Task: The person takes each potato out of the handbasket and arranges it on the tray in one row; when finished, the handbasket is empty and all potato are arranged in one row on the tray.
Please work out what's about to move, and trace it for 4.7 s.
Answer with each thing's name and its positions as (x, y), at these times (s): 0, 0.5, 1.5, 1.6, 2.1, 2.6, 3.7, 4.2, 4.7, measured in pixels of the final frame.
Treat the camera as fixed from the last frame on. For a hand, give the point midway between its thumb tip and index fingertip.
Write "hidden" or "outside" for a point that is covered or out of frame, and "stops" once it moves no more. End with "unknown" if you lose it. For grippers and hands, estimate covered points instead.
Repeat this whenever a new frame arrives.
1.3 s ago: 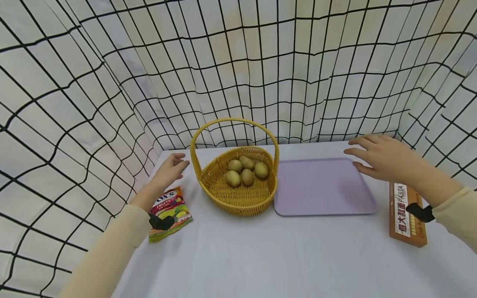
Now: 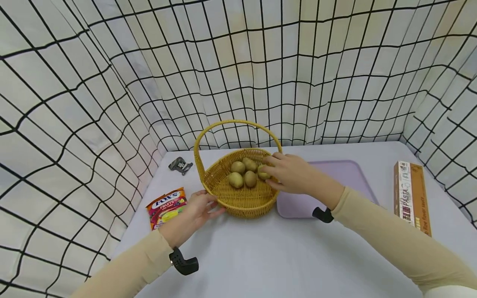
right hand: (256, 176) (243, 176) (236, 177) (236, 178) (237, 181) (237, 181) (238, 182) (250, 184) (286, 191)

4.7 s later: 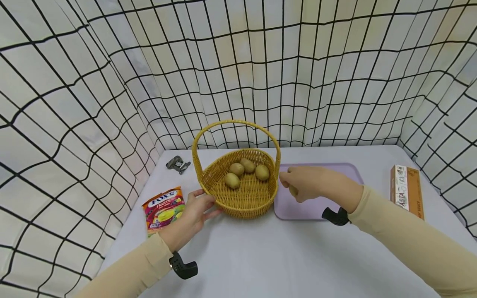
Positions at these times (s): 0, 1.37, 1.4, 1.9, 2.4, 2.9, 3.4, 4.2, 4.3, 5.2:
yellowish potato: (262, 173) (262, 173) (262, 173) (262, 173) (262, 173) (262, 173) (262, 173) hidden hidden (246, 185)
right hand: (284, 192) (281, 192) (280, 192) (275, 188) (278, 186) (264, 184) (245, 179) (241, 177) (239, 175) (242, 192)

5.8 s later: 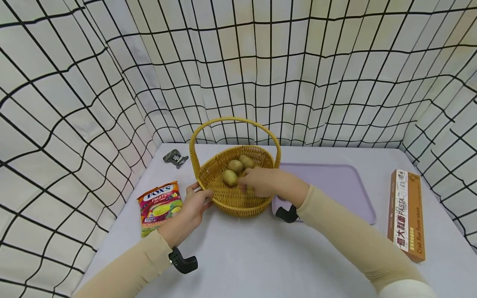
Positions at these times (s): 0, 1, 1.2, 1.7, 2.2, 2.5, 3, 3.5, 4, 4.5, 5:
yellowish potato: (248, 184) hidden hidden (308, 190) (301, 193) stops
right hand: (241, 191) (276, 186) (283, 183) (289, 184) (284, 186) (282, 182) (283, 176) (269, 179) (248, 177) (228, 175) (218, 175)

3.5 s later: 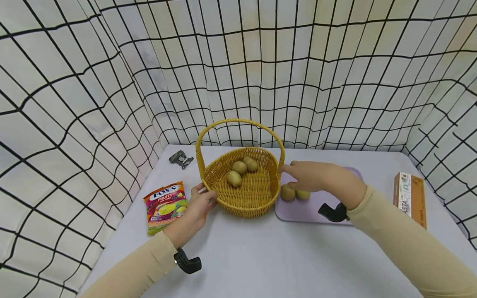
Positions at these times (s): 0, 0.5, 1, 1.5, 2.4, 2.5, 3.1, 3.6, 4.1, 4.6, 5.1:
yellowish potato: (234, 179) (234, 179) (234, 179) (234, 179) (234, 181) (234, 182) (237, 183) (241, 181) (262, 183) (291, 188) (312, 190)
right hand: (273, 180) (252, 177) (233, 175) (223, 175) (218, 182) (220, 185) (223, 185) (229, 183) (251, 186) (283, 192) (301, 196)

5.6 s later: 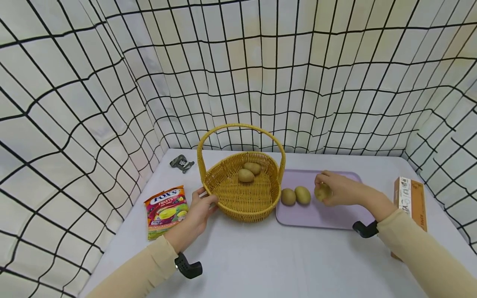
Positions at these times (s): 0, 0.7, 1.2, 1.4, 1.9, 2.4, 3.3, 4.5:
yellow-brown potato: (246, 175) (246, 175) (246, 175) (246, 175) (246, 175) (246, 175) (246, 176) (242, 190)
right hand: (311, 196) (307, 199) (303, 194) (290, 195) (273, 192) (250, 183) (232, 177) (228, 188)

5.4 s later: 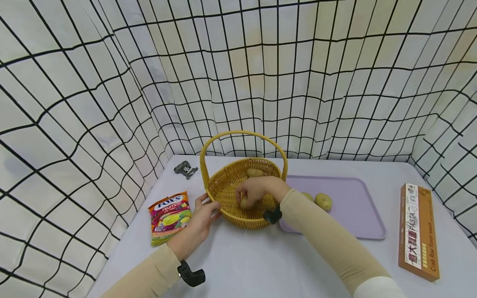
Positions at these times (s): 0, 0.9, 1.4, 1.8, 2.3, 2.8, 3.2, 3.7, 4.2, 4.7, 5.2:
yellow-brown potato: (247, 202) (250, 196) (276, 196) (308, 192) (340, 196) (338, 203) (343, 205) stops
right hand: (235, 203) (241, 200) (267, 198) (299, 196) (330, 199) (323, 197) (322, 195) (307, 190) (281, 194) (246, 180) (235, 174)

